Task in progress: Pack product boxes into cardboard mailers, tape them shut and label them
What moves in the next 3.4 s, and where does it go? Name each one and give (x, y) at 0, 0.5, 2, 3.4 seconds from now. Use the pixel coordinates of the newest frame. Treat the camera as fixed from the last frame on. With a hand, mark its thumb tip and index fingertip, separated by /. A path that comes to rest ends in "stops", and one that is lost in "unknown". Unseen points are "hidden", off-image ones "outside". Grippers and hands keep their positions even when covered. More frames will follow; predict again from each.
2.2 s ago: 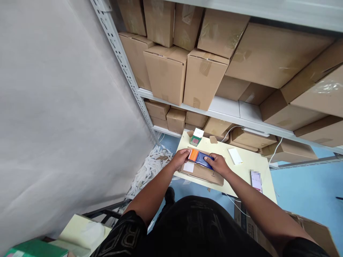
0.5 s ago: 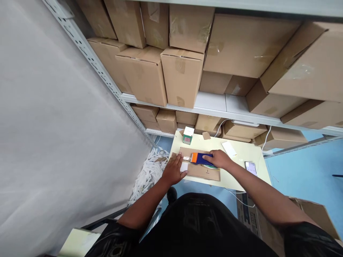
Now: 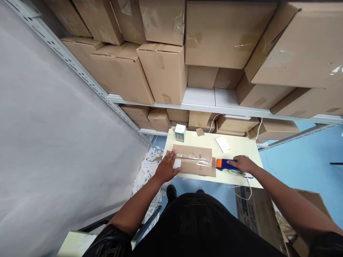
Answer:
brown cardboard mailer box: (193, 161) (192, 160) (194, 166) (196, 168)
left hand: (180, 168)/(177, 153) (174, 162)/(171, 151) (177, 159)/(180, 161) (185, 178)/(182, 177)
right hand: (227, 161)/(236, 166) (228, 165)/(229, 171) (215, 157)/(211, 161) (218, 173)/(218, 177)

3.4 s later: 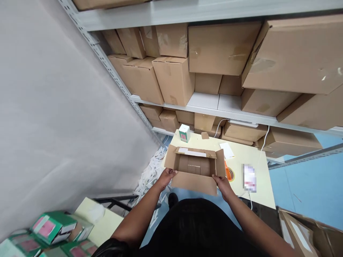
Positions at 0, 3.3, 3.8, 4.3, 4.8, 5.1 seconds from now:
brown cardboard mailer box: (195, 168) hidden hidden hidden outside (168, 213)

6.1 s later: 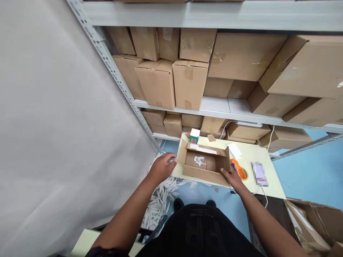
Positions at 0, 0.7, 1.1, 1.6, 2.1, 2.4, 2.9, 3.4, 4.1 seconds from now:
brown cardboard mailer box: (205, 163) (204, 160) (204, 160) (204, 160) (204, 160) (204, 160) (204, 160) (202, 172) (206, 181)
green and white product box: (194, 136) (195, 135) (195, 126) (208, 155) (208, 157) (206, 159) (206, 162) (194, 173) (194, 173)
left hand: (176, 160)/(177, 157) (199, 135)/(195, 129) (191, 125)/(185, 122) (195, 155)/(189, 153) (198, 154)/(193, 150) (196, 158)/(193, 154) (193, 159)/(192, 157) (190, 185)/(189, 163) (187, 195)/(184, 184)
right hand: (222, 168)/(224, 163) (253, 178)/(250, 174) (244, 175)/(241, 173) (223, 157)/(220, 155) (222, 160)/(220, 160) (220, 160)/(219, 160) (223, 164)/(220, 161) (221, 171)/(223, 172) (224, 170)/(223, 173)

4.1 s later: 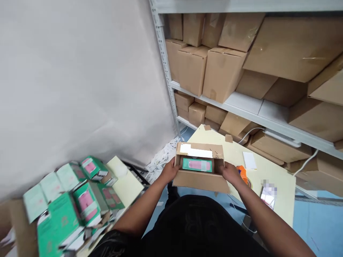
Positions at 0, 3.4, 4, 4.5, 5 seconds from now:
brown cardboard mailer box: (199, 166) hidden outside outside outside
bunch of white paper scraps: hidden hidden outside hidden (205, 151)

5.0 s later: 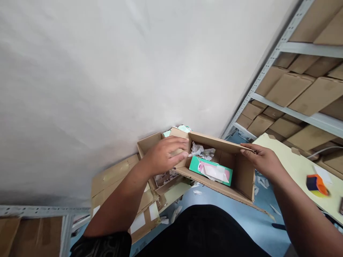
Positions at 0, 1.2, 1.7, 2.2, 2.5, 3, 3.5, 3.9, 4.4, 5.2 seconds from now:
orange and blue tape dispenser: (317, 185) (317, 185) (317, 185) (317, 185) (317, 185) (317, 185) (317, 185) (309, 177) (330, 169) (298, 142)
brown cardboard mailer box: (217, 168) (306, 161) (293, 143) (297, 145) (298, 142) (288, 146) (289, 144) (292, 147) stops
left hand: (185, 154)/(187, 152) (281, 149)/(274, 151) (278, 134)/(273, 134) (284, 134)/(280, 137) (281, 133)/(279, 137) (279, 128)/(277, 127) (278, 136)/(278, 137) (280, 139)/(281, 141) (285, 139)/(285, 142) (295, 130)/(292, 134)

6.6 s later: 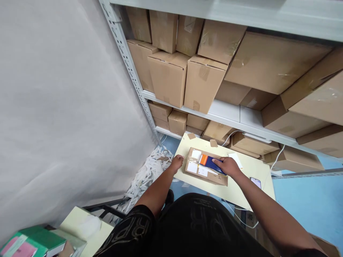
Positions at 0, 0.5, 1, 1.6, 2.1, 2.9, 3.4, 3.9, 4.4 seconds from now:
orange and blue tape dispenser: (211, 163) (211, 162) (225, 163) (235, 175) (238, 186) (233, 180) (233, 180) (231, 177) (245, 186)
brown cardboard mailer box: (206, 168) (206, 168) (206, 168) (206, 168) (206, 168) (206, 164) (209, 155) (213, 153) (213, 153)
left hand: (186, 156)/(184, 159) (197, 170)/(196, 156) (197, 169)/(196, 155) (197, 168)/(196, 154) (197, 168)/(196, 154) (187, 173)/(189, 165) (192, 156)/(190, 156) (217, 169)/(215, 171) (245, 173)/(238, 175)
right hand: (212, 159)/(219, 167) (211, 157)/(216, 164) (223, 157)/(229, 166) (232, 168)/(239, 175) (241, 178)/(242, 189) (217, 184)/(215, 179) (223, 169)/(221, 170) (231, 183)/(231, 184) (246, 196)/(242, 194)

